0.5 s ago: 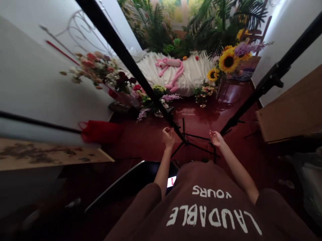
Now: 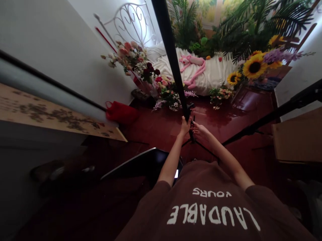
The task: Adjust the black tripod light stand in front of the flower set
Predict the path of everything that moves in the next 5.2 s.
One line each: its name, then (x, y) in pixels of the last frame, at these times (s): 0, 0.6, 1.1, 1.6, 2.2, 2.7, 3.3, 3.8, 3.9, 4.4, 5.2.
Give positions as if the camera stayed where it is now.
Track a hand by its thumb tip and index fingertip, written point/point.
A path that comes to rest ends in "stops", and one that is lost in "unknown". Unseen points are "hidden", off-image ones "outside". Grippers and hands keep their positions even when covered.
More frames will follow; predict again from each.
black tripod light stand: (267, 119) (267, 119) (267, 119) (267, 119) (267, 119) (267, 119) (267, 119) (267, 119) (267, 119) (273, 112) (272, 113)
black tripod light stand: (182, 94) (181, 94) (180, 92) (179, 88) (180, 90) (180, 91) (181, 93) (179, 87) stops
left hand: (191, 117)/(187, 115) (192, 114)/(189, 114) (192, 109)/(189, 113) (190, 88)/(187, 91) (191, 87)/(189, 91) (187, 92)/(187, 95) (189, 118)/(186, 116) (226, 139)/(225, 138) (239, 137)/(236, 131) (258, 129)/(254, 126) (259, 129)/(253, 126)
right hand: (192, 121)/(191, 125) (194, 125)/(192, 123) (193, 127)/(192, 123) (194, 121)/(195, 121) (193, 124)/(196, 123) (204, 131)/(210, 133) (240, 151)/(243, 153) (248, 147)/(247, 147) (250, 147)/(249, 147) (263, 130)/(256, 137) (257, 131)/(258, 133)

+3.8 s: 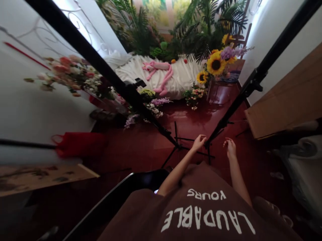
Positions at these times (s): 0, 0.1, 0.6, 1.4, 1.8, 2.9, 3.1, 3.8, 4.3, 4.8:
left hand: (207, 137)/(206, 136) (216, 132)/(213, 127) (230, 120)/(226, 118) (230, 120)/(226, 118) (230, 120)/(225, 118) (226, 121)/(225, 118) (225, 121)/(225, 118) (229, 120)/(226, 117) stops
right hand: (227, 139)/(227, 139) (228, 138)/(228, 139) (234, 120)/(231, 128) (230, 122)/(231, 124) (233, 123)/(239, 114) (225, 105)/(227, 98) unknown

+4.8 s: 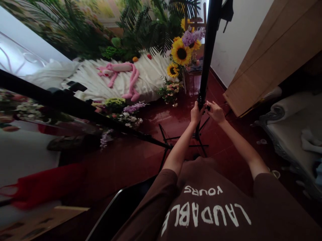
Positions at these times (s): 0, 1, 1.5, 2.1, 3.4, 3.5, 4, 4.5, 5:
black tripod light stand: (88, 112) (88, 112) (88, 112) (89, 115) (85, 119) (87, 117) (92, 116) (88, 119) (89, 123)
left hand: (205, 105)/(201, 103) (189, 126)/(189, 126) (129, 135)/(129, 132) (130, 130)/(137, 129) (137, 128)/(134, 128) (139, 128)/(134, 127) (143, 130)/(138, 129) (139, 130)/(138, 131) (138, 130)/(137, 131)
right hand: (208, 110)/(205, 101) (204, 117)/(205, 117) (184, 134)/(184, 135) (147, 132)/(156, 136) (94, 123)/(91, 107) (108, 129)/(109, 117) (124, 135)/(126, 126) (150, 138)/(150, 135) (148, 133)/(150, 137)

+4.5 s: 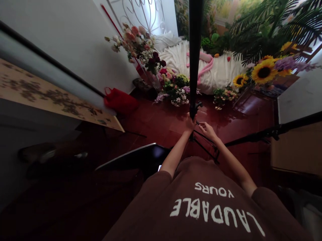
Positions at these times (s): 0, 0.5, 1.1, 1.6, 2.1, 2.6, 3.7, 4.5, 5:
black tripod light stand: (272, 132) (272, 132) (272, 132) (272, 132) (283, 126) (278, 126) (277, 127) (279, 125) (275, 128)
left hand: (196, 115)/(192, 114) (196, 115)/(192, 113) (195, 117)/(191, 115) (210, 136)/(209, 134) (258, 139)/(258, 130) (260, 138)/(259, 133) (260, 138)/(259, 131) (257, 137)/(256, 131) (260, 139)/(259, 133)
right hand: (198, 126)/(199, 124) (199, 121)/(199, 126) (202, 129)/(205, 130) (240, 155)/(242, 155) (253, 154)/(253, 154) unknown

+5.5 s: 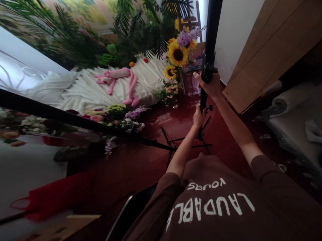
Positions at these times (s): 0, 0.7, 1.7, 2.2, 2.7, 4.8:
left hand: (205, 108)/(203, 104) (205, 108)/(203, 104) (205, 108)/(203, 105) (193, 127)/(194, 126) unknown
right hand: (194, 70)/(197, 80) (211, 117)/(208, 108) (210, 107)/(210, 106) (207, 120)/(210, 119) (185, 131)/(184, 129) (119, 142)/(127, 139)

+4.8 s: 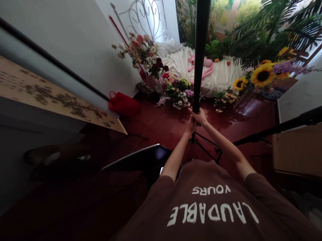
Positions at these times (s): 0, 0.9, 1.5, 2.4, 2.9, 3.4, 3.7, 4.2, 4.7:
black tripod light stand: (277, 129) (277, 129) (277, 129) (277, 129) (277, 129) (277, 129) (277, 129) (281, 123) (281, 124)
left hand: (197, 119)/(194, 114) (197, 118)/(194, 115) (196, 118)/(194, 116) (197, 117)/(195, 116) (196, 123)/(194, 120) (212, 133)/(211, 131) (245, 136)/(242, 129) (262, 137)/(262, 131) (261, 137)/(260, 134)
right hand: (188, 109)/(191, 111) (199, 120)/(202, 122) (199, 126)/(203, 126) (199, 125)/(204, 127) (204, 130)/(205, 130) (240, 159)/(239, 157) (250, 161)/(247, 160) (273, 138)/(261, 141) (265, 138)/(265, 142)

